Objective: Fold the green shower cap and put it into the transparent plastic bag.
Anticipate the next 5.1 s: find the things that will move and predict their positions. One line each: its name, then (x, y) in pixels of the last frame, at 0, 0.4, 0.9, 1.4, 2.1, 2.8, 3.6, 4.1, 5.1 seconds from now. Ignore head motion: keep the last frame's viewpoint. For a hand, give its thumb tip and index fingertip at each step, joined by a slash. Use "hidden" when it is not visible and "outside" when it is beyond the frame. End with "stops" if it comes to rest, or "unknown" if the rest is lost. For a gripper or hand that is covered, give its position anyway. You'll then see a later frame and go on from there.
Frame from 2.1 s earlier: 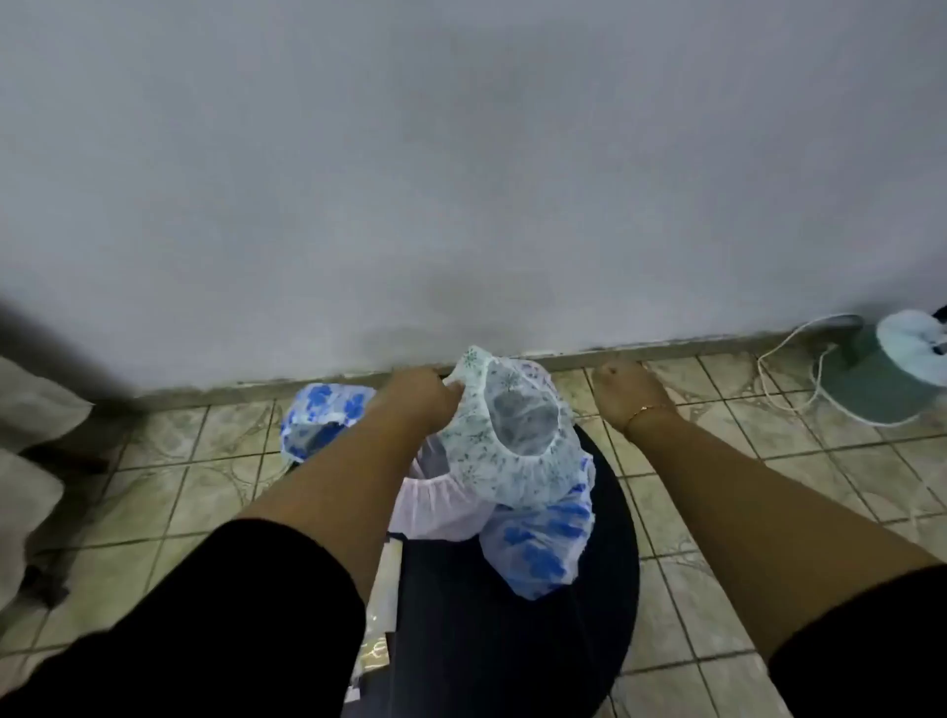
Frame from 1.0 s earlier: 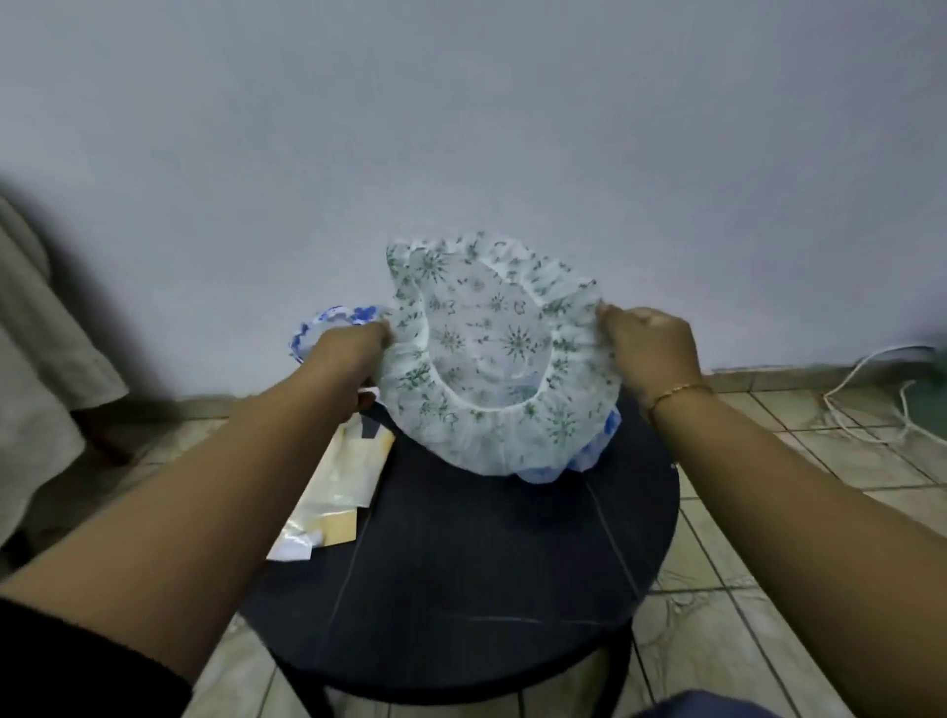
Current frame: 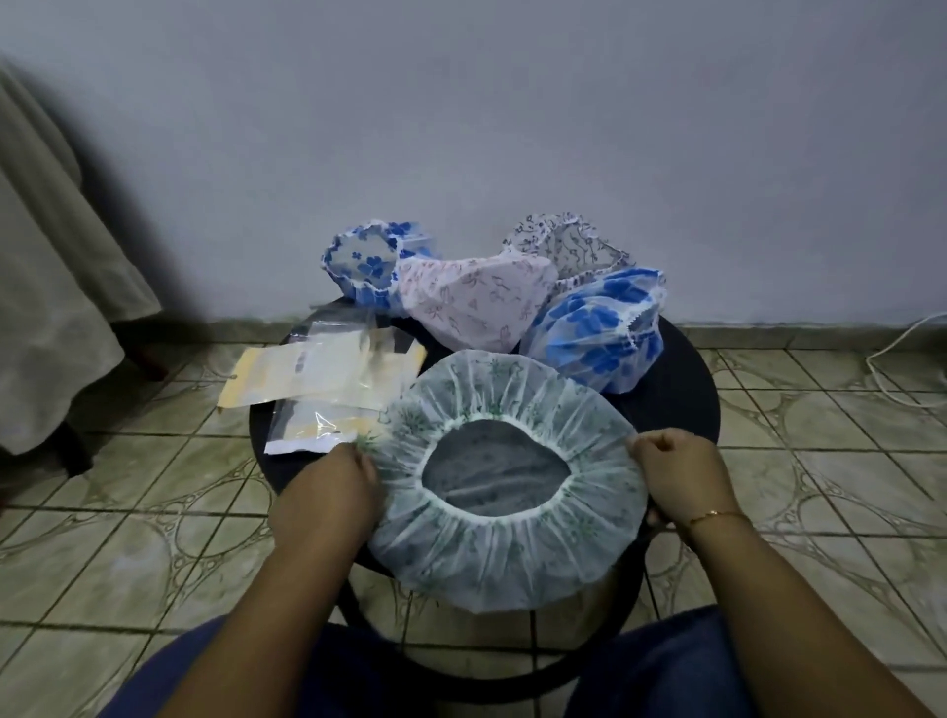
green patterned shower cap: (503, 481) (528, 490) (531, 514) (517, 482) (525, 463) (533, 498) (555, 528) (542, 514) (535, 507)
left hand: (360, 446)/(353, 465) (401, 498)/(421, 444) (412, 430)/(385, 491) (385, 467)/(364, 459) (440, 482)/(421, 483) (473, 583)/(447, 453) (491, 509)/(493, 454) (486, 528)/(449, 448) (497, 597)/(450, 448)
right hand: (628, 431)/(625, 450) (659, 426)/(673, 426) (652, 468)/(671, 441) (644, 438)/(660, 413) (653, 466)/(672, 469) (657, 506)/(634, 466) (658, 454)/(659, 454) (659, 461)/(668, 438) (665, 465)/(658, 500)

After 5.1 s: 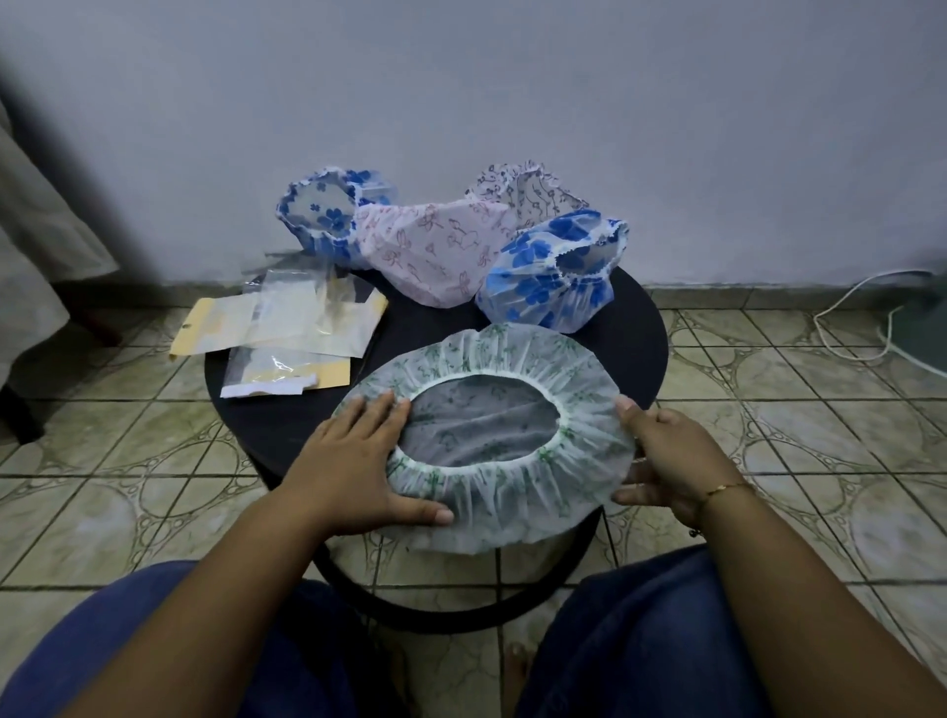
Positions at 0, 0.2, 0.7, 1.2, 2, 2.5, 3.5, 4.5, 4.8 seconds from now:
green patterned shower cap: (488, 438) (478, 446) (490, 481) (476, 485) (468, 417) (467, 387) (485, 399) (435, 429) (410, 448)
left hand: (448, 515)/(407, 388) (443, 470)/(404, 396) (435, 428)/(432, 383) (360, 449)/(373, 443) (359, 475)/(352, 441) (361, 394)/(348, 420) (480, 421)/(474, 354) (378, 425)/(410, 388) (365, 442)/(377, 425)
right hand: (610, 395)/(604, 429) (584, 422)/(595, 442) (601, 399)/(628, 392) (636, 477)/(596, 443) (605, 440)/(583, 447) (578, 391)/(586, 408) (502, 392)/(517, 346) (524, 363)/(524, 357) (464, 361)/(473, 341)

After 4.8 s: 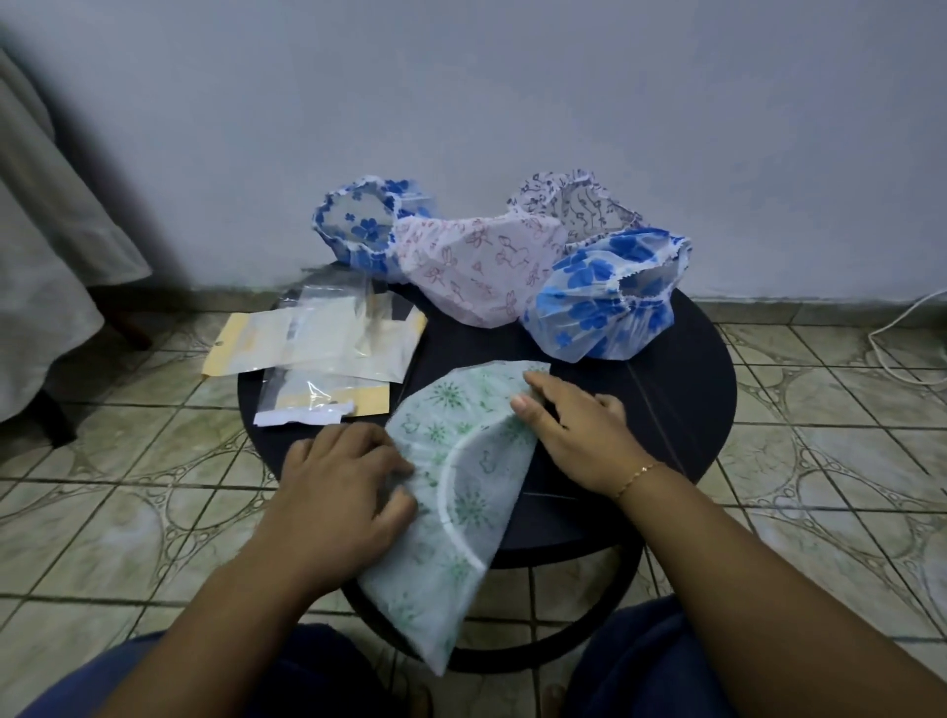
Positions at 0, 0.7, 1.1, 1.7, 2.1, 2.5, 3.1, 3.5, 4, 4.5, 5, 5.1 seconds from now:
green patterned shower cap: (456, 489) (479, 459) (478, 455) (477, 463) (476, 459) (475, 457) (477, 438) (482, 429) (480, 426) (487, 420) stops
left hand: (412, 488)/(419, 461) (470, 489)/(452, 401) (461, 493)/(478, 482) (488, 627)/(476, 564) (488, 547)/(479, 543) (491, 551)/(486, 530) (495, 494)/(485, 498) (485, 479)/(482, 470) (499, 487)/(490, 472) (491, 480)/(483, 446) (487, 454)/(470, 454) (488, 453)/(462, 457)
right hand: (515, 393)/(521, 367) (491, 420)/(486, 379) (558, 530)/(521, 503) (524, 589)/(520, 556) (525, 550)/(544, 492) (530, 531)/(526, 524) (529, 490)/(530, 501) (532, 468)/(540, 496) (530, 474)/(522, 475) (529, 490)/(526, 473) (527, 442)/(543, 475) (524, 439)/(550, 476)

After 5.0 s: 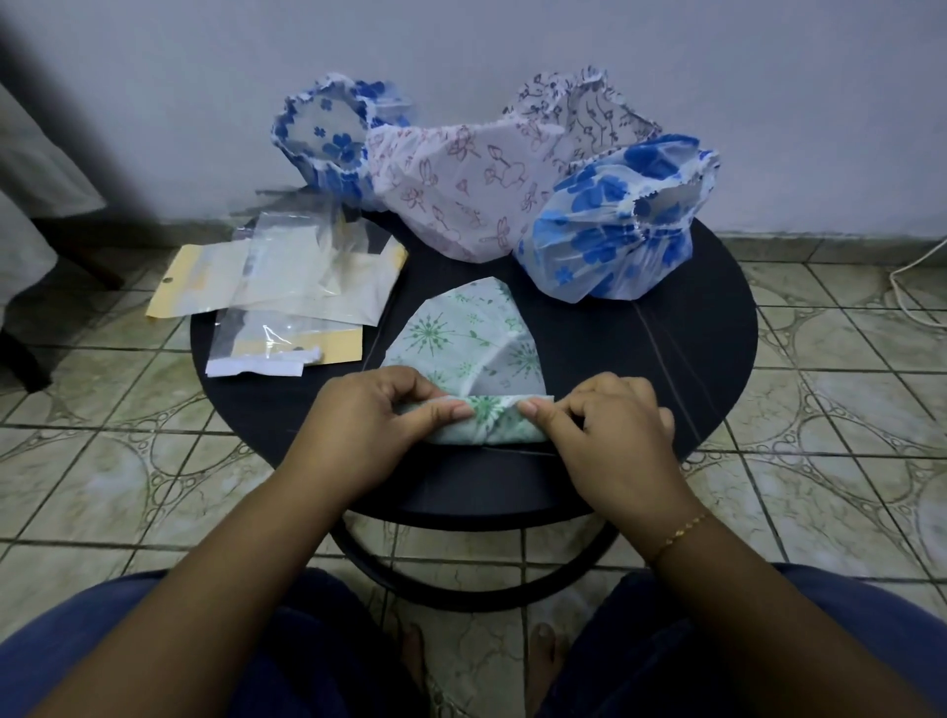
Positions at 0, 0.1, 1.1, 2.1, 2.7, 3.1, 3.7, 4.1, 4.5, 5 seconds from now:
green patterned shower cap: (471, 373) (473, 372) (481, 377) (489, 382) (494, 391) (498, 389) (491, 360) (481, 349) (475, 362) (466, 380)
left hand: (470, 409)/(452, 408) (472, 408)/(444, 411) (462, 407)/(438, 404) (496, 448)/(471, 393) (481, 388)/(449, 403) (471, 399)/(472, 399) (460, 359)/(464, 324) (489, 391)/(490, 326) (461, 412)/(464, 322) (450, 410)/(428, 344)
right hand: (518, 395)/(536, 430) (515, 391)/(544, 432) (526, 404)/(532, 420) (518, 423)/(518, 380) (528, 378)/(563, 436) (520, 381)/(523, 362) (512, 329)/(510, 350) (493, 350)/(500, 288) (498, 382)/(486, 326) (508, 388)/(508, 363)

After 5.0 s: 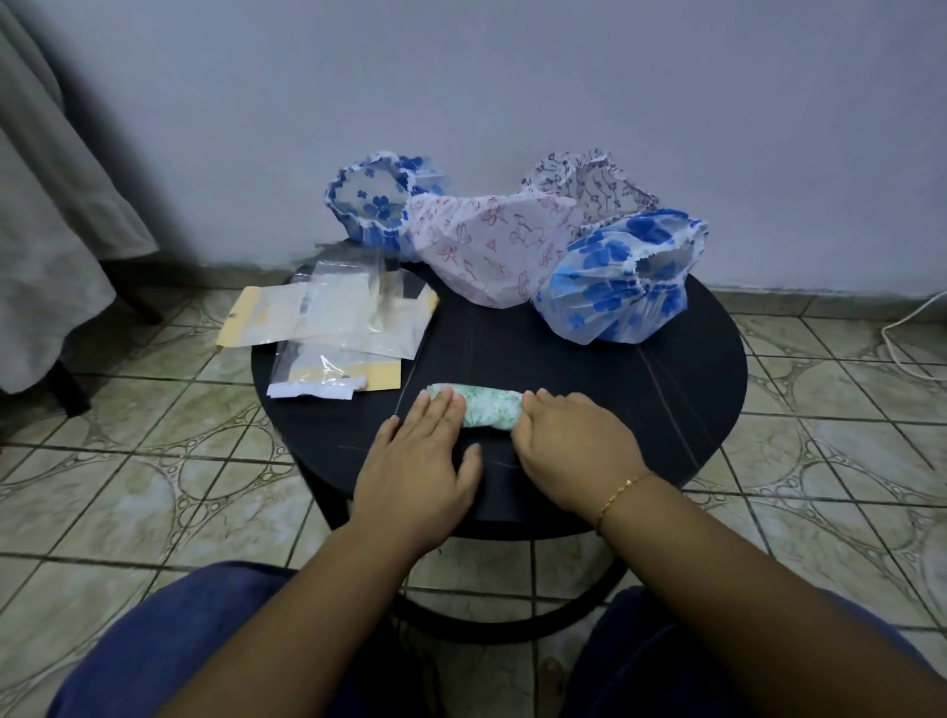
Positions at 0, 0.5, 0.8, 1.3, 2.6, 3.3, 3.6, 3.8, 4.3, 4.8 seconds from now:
green patterned shower cap: (491, 407) (497, 375) (474, 360) (437, 344) (447, 328) (495, 381) (556, 364) (577, 365) (598, 361) (600, 371)
transparent plastic bag with white strip: (334, 320) (334, 320) (334, 320) (334, 320) (316, 331) (475, 446) (504, 481) (482, 498) (468, 515) (472, 517)
left hand: (478, 432)/(459, 376) (503, 386)/(489, 397) (476, 365)/(461, 369) (266, 318)/(260, 301) (313, 373)/(272, 325) (434, 351)/(401, 305) (472, 383)/(470, 344) (494, 417)/(501, 374) (520, 424)/(526, 416) (510, 410)/(528, 412)
right hand: (529, 415)/(527, 395) (491, 392)/(492, 399) (481, 380)/(482, 358) (444, 355)/(448, 334) (464, 354)/(454, 325) (521, 400)/(496, 388) (588, 386)/(562, 358) (620, 362)/(604, 321) (630, 323)/(605, 323) (642, 333)/(609, 339)

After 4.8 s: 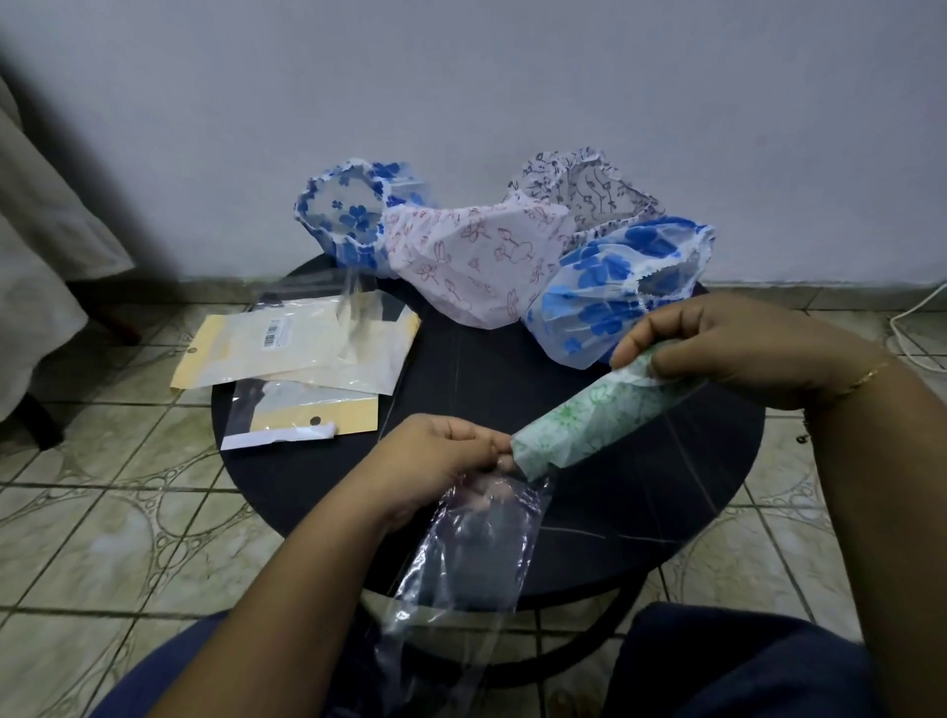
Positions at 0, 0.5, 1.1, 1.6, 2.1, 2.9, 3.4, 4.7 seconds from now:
green patterned shower cap: (602, 415) (593, 427) (548, 438) (529, 467) (527, 455) (488, 523) (484, 585) (492, 397)
transparent plastic bag with white strip: (462, 585) (473, 583) (480, 595) (481, 594) (480, 594) (468, 577) (474, 592) (490, 403)
left hand: (501, 456)/(522, 460) (501, 465)/(529, 459) (516, 492)/(542, 482) (548, 508)/(540, 489) (538, 505)/(531, 484) (547, 474)/(536, 449) (525, 448)/(529, 442) (487, 408)/(476, 378)
right hand: (651, 371)/(612, 377) (626, 375)/(596, 382) (558, 369)/(527, 384) (533, 386)/(495, 387) (530, 386)/(506, 362) (506, 426)/(486, 392) (483, 408)/(459, 368) (494, 366)/(492, 376)

